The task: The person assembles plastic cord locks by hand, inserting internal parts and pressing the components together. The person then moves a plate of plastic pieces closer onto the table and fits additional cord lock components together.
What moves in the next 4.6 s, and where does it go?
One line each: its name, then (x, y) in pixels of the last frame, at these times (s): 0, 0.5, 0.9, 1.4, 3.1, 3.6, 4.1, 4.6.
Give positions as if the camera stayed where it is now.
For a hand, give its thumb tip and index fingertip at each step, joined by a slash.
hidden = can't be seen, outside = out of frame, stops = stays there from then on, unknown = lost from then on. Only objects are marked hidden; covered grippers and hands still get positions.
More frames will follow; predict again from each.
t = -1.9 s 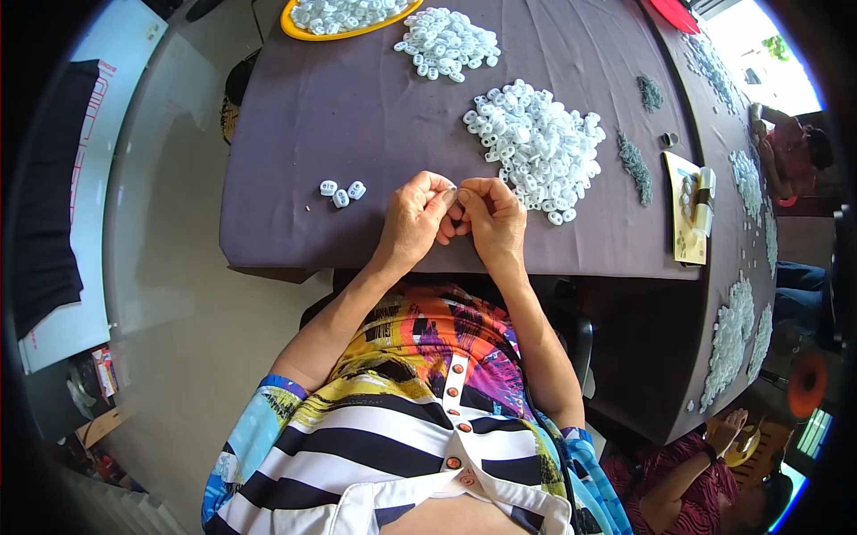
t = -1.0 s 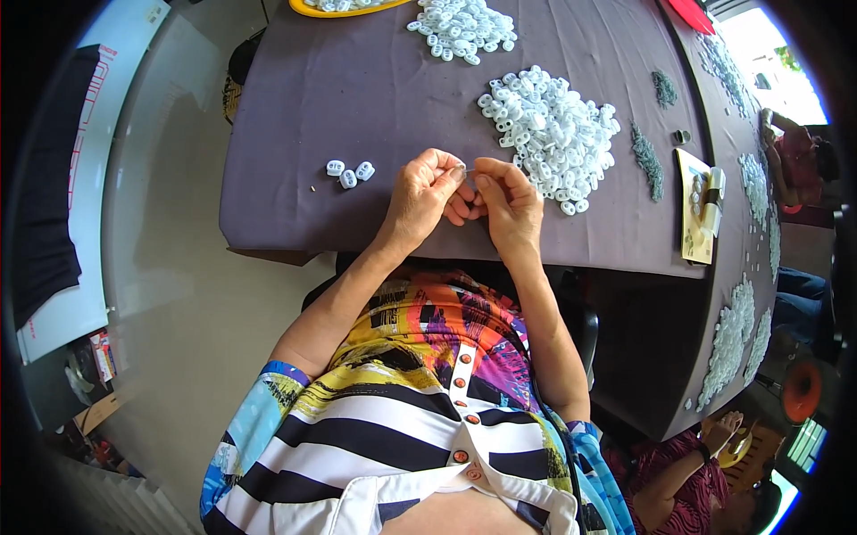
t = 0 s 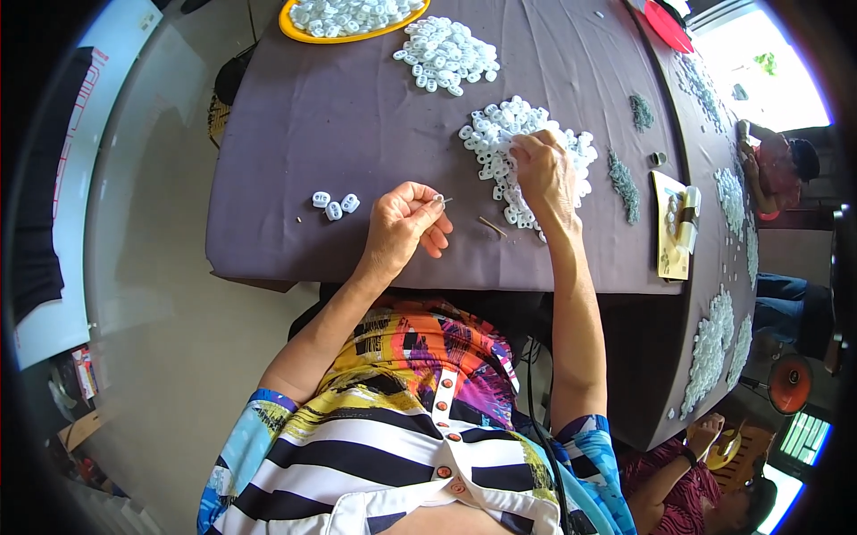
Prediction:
white plastic cord lock: hidden (459, 191) (445, 200) (442, 202) (444, 198) (445, 199) stops
right hand: (518, 149)/(516, 142) (465, 194)/(463, 178) (450, 208)/(446, 193) (447, 206)/(439, 196) (446, 204)/(446, 186) (440, 216)/(444, 187) stops

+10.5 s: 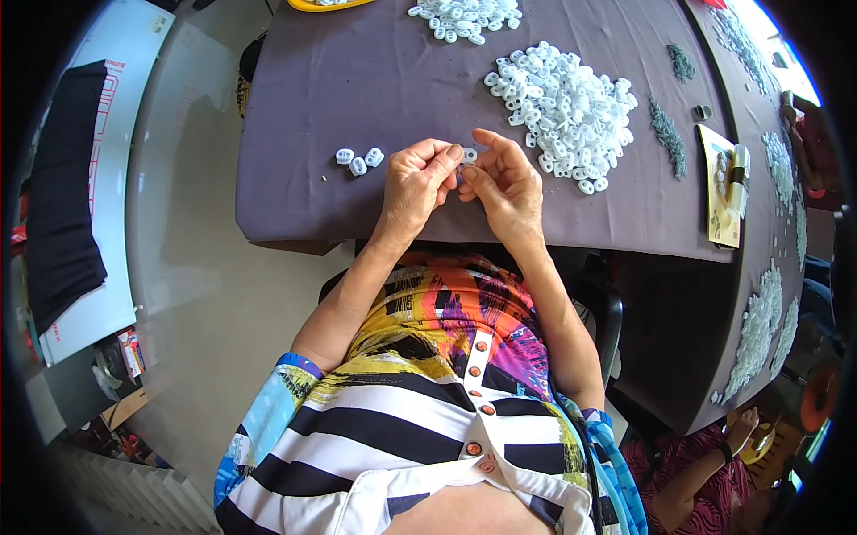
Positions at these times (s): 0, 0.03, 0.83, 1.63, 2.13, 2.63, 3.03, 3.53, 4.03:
right hand: (468, 168)/(474, 135) (468, 168)/(473, 135) (462, 172)/(464, 142) (459, 174)/(458, 150) (462, 172)/(461, 147) (461, 171)/(460, 150) (459, 173)/(458, 153) (462, 173)/(461, 156) (467, 170)/(463, 159)

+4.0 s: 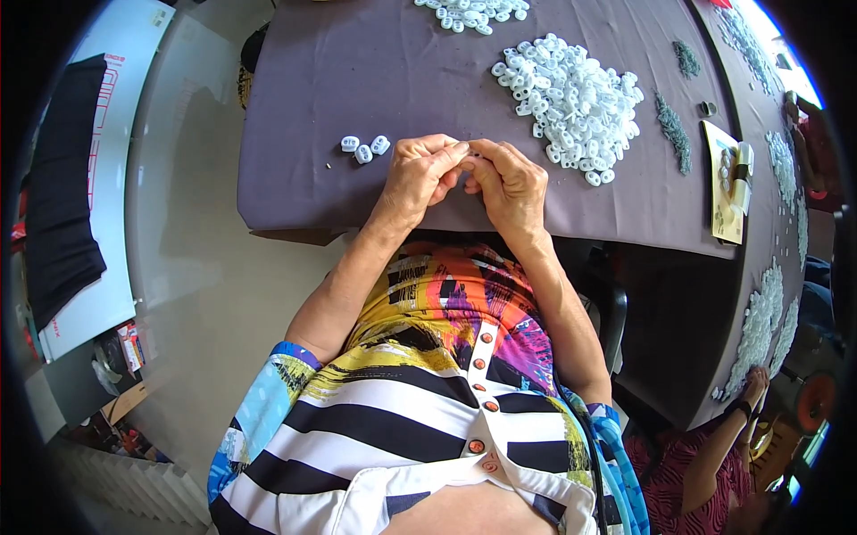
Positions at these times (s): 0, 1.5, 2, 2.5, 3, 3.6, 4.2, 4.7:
white plastic cord lock: (471, 151) (464, 142) (422, 137) (454, 160) (456, 159) (416, 148) (396, 156) (396, 156)
left hand: (463, 142)/(470, 160) (451, 130)/(459, 150) (412, 126)/(418, 144) (446, 146)/(448, 163) (447, 148)/(450, 164) (410, 137)/(413, 151) (329, 139)/(336, 160) (328, 140)/(333, 143)
right hand: (474, 159)/(471, 147) (488, 147)/(485, 122) (463, 167)/(465, 154) (457, 175)/(460, 144) (458, 172)/(460, 149) (460, 172)/(464, 158) (466, 166)/(467, 156) (467, 167)/(468, 158)

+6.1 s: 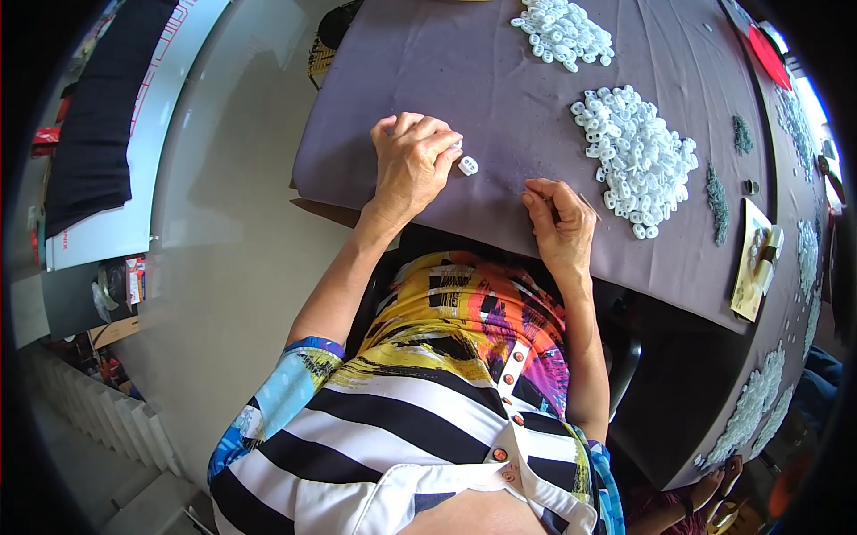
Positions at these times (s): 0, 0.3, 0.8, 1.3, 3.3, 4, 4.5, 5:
white plastic cord lock: (458, 144) (459, 144) (427, 137) stops
small pile of white plastic pieces: (564, 31) (564, 31) (564, 31) (564, 31) (565, 28) (583, 34) stops
left hand: (458, 152)/(455, 141) (458, 147)/(457, 141) (441, 152)/(442, 137) (412, 146)/(416, 130) (540, 38)/(516, 11) (590, 46)/(555, 4) outside/(428, 6) (418, 22)/(404, 25)
right hand: (529, 194)/(531, 187) (531, 193)/(532, 186) (529, 194)/(532, 186) (530, 194)/(531, 187) (532, 208)/(532, 201) (528, 217)/(525, 206) (531, 213)/(530, 204) (509, 183)/(506, 177)

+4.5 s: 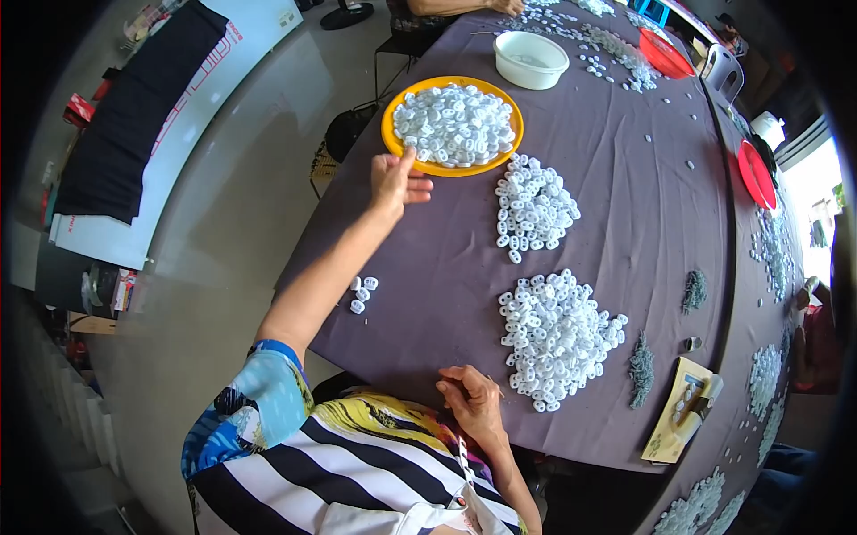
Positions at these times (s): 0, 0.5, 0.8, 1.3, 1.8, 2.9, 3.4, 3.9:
yellow plate of white plastic pieces: (453, 126) (435, 153) (413, 189) (406, 204) stops
white plastic cord lock: hidden hidden hidden hidden (383, 247) (376, 267) (385, 279) (381, 289)
white plastic cord lock: hidden hidden hidden hidden hidden (391, 270) (402, 284) (394, 302)
left hand: (419, 149)/(408, 159) (393, 183)/(383, 179) (371, 224)/(358, 221) (365, 246)/(352, 230) (380, 247)/(379, 243) (367, 259)/(375, 254) (376, 273)/(384, 266) (376, 282)/(381, 280)
right hand: (444, 383)/(445, 376) (429, 360)/(429, 352) (437, 286)/(436, 278) (414, 268)/(413, 259) (413, 291)/(410, 284) (400, 271)/(396, 261) (409, 288)/(406, 275) (406, 298)/(407, 286)

